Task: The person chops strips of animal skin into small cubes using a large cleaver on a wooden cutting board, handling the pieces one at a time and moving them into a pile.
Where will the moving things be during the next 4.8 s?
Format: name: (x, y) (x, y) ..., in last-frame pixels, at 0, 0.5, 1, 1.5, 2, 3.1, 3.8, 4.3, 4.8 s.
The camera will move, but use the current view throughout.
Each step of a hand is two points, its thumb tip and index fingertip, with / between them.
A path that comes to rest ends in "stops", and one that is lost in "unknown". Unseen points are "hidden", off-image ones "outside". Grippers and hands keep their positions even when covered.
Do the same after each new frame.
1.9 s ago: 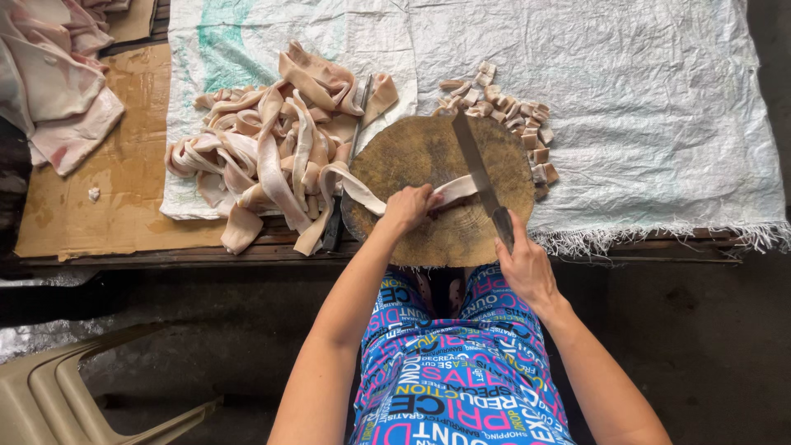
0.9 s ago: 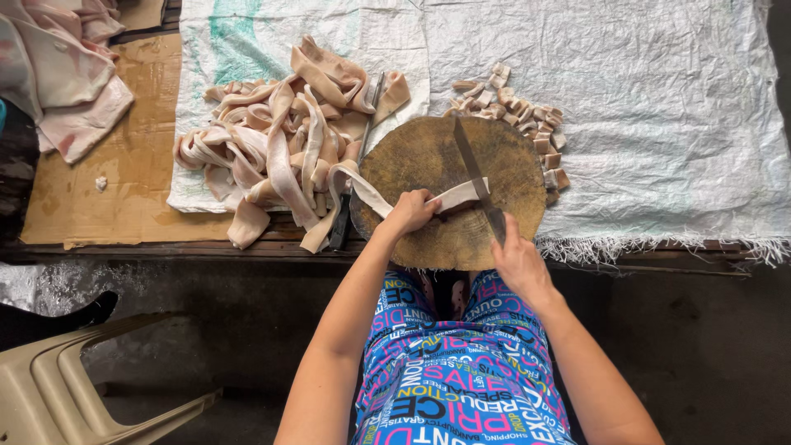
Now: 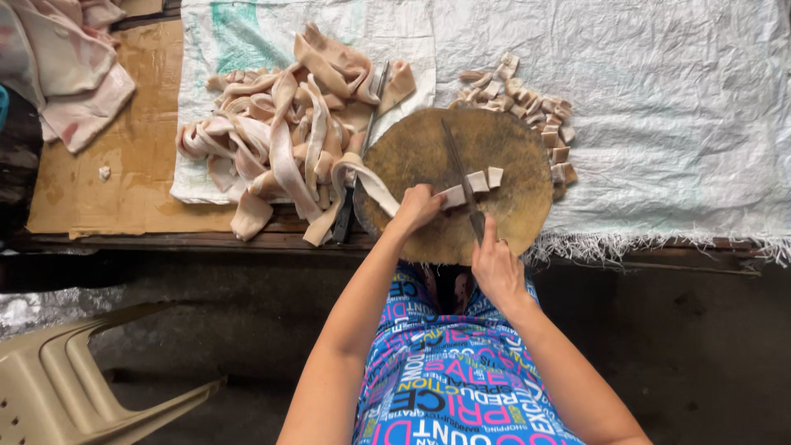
large cleaver: (466, 183) (506, 170) (486, 175) (484, 162) (499, 159) (465, 188) (503, 175) (503, 173) (495, 151)
long strip of animal skin: (389, 204) (394, 204) (389, 206) (389, 206) (390, 203) (385, 207) (394, 198) (401, 188) (410, 202)
bunch of freshly cut skin cubes: (487, 179) (487, 179) (487, 179) (487, 179) (487, 179) (487, 179) (525, 171) stops
left hand: (443, 199)/(436, 204) (473, 181)/(464, 182) (437, 204)/(419, 202) (436, 197)/(424, 200) (449, 192)/(437, 195) (448, 186)/(437, 186) (467, 172)/(463, 167) (391, 190)/(386, 182) (407, 202)/(395, 202)
right hand: (475, 243)/(491, 213) (512, 230)/(526, 207) (503, 235)/(514, 206) (495, 231)/(511, 204) (511, 222)/(527, 190) (479, 242)/(492, 214) (507, 233)/(524, 211) (507, 229)/(521, 210) (505, 221)/(525, 189)

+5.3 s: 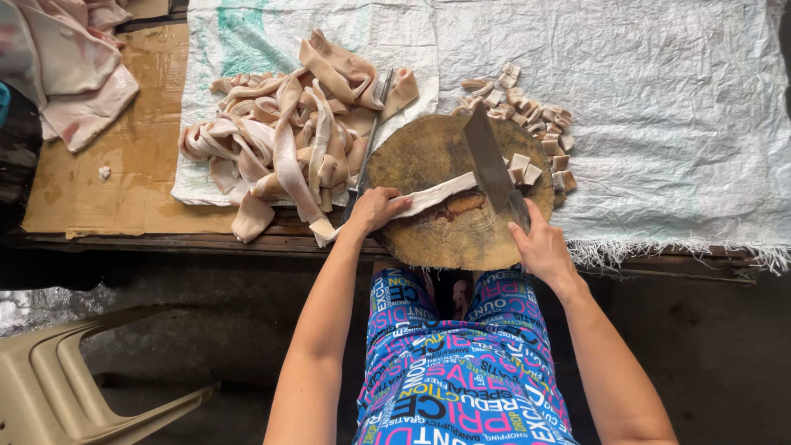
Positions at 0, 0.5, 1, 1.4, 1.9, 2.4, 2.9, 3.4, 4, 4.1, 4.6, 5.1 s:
large cleaver: (496, 176) (467, 183) (499, 165) (471, 188) (498, 148) (459, 186) (502, 176) (498, 171) (484, 179) (496, 175) (469, 182) (499, 156)
long strip of animal skin: (408, 204) (402, 209) (409, 207) (406, 212) (406, 210) (391, 215) (416, 207) (422, 201) (419, 199) (420, 201) (425, 202) (430, 198)
left hand: (409, 202)/(402, 202) (413, 201)/(404, 201) (430, 198)/(424, 196) (429, 197)/(422, 196) (441, 193)/(433, 195) (422, 201)/(418, 200) (453, 186)/(440, 176) (418, 197)/(409, 193) (415, 196)/(407, 195) (418, 197)/(410, 194) (426, 193)/(418, 193) (440, 188)/(431, 188)
right hand: (513, 228)/(525, 205) (482, 235)/(494, 207) (513, 223)/(529, 192) (486, 243)/(498, 217) (507, 224)/(529, 194) (479, 246)/(490, 221) (508, 235)/(527, 212) (513, 233)/(529, 205) (504, 231)/(516, 211) (510, 228)/(522, 202) (485, 244)/(500, 217) (512, 223)/(528, 193)

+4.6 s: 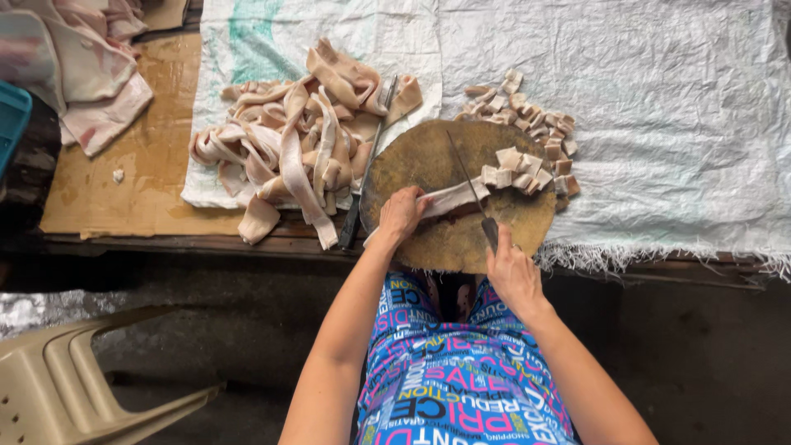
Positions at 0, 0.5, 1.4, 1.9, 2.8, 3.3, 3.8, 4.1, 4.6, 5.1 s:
large cleaver: (471, 185) (501, 160) (494, 183) (471, 184) (485, 163) (492, 180) (474, 184) (491, 185) (475, 153) (479, 185)
long strip of animal skin: (428, 205) (432, 201) (430, 203) (431, 202) (441, 200) (436, 201) (445, 197) (432, 205) (438, 199) (430, 203)
left hand: (429, 197)/(421, 196) (443, 191)/(433, 191) (424, 203)/(415, 204) (425, 200)/(416, 201) (439, 196)/(431, 196) (432, 198)/(423, 199) (444, 194)/(434, 194) (409, 223)/(400, 217) (417, 203)/(410, 201) (410, 205)/(407, 201)
right hand: (487, 248)/(502, 220) (514, 227)/(531, 197) (508, 237)/(522, 213) (488, 239)/(500, 214) (497, 235)/(514, 209) (505, 237)/(518, 213) (491, 243)/(503, 215) (504, 236)/(513, 218) (486, 232)/(500, 207) (499, 239)/(508, 218)

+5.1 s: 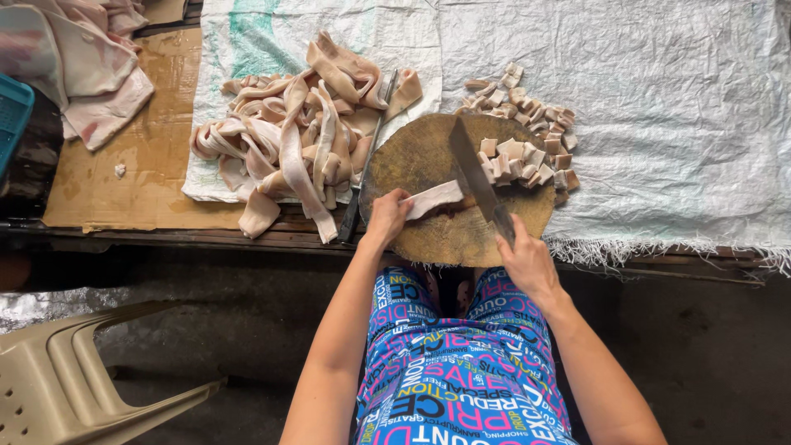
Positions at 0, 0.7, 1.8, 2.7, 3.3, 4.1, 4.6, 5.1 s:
large cleaver: (478, 180) (473, 183) (465, 181) (473, 144) (476, 160) (470, 150) (454, 188) (509, 160)
long strip of animal skin: (430, 199) (446, 194) (410, 170) (448, 191) (452, 192) (449, 194) (444, 202) (458, 190)
left hand: (410, 201)/(406, 197) (431, 190)/(427, 185) (401, 167)/(401, 163) (432, 192)/(430, 185) (439, 193)/(439, 184) (434, 189)/(432, 183) (442, 202)/(437, 192) (451, 192)/(447, 176)
right hand: (499, 235)/(508, 213) (490, 238)/(502, 213) (487, 247)/(497, 218) (488, 223)/(506, 196) (494, 229)/(510, 197) (490, 234)/(509, 202) (476, 244)/(486, 218) (513, 227)/(527, 203)

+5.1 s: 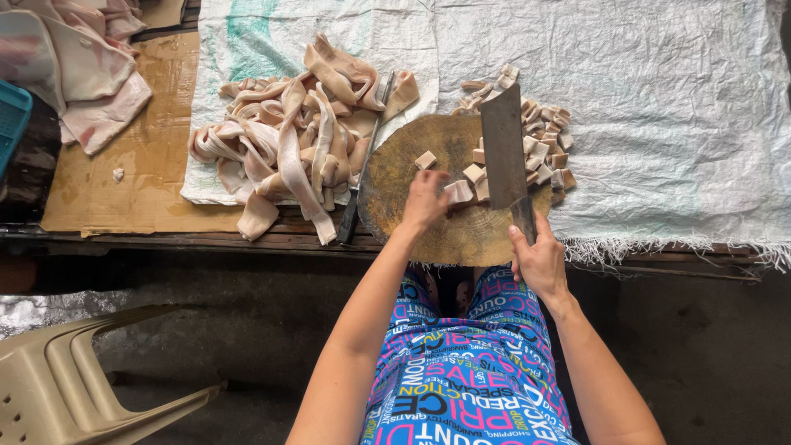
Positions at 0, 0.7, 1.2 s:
large cleaver: (507, 163) (577, 180) (547, 156)
bunch of freshly cut skin cubes: (513, 167) (513, 167) (513, 140)
left hand: (449, 194)/(446, 179) (462, 189)/(455, 178) (497, 179)/(475, 136)
right hand: (511, 229)/(524, 206) (555, 243)/(571, 228) (522, 218)/(542, 200)

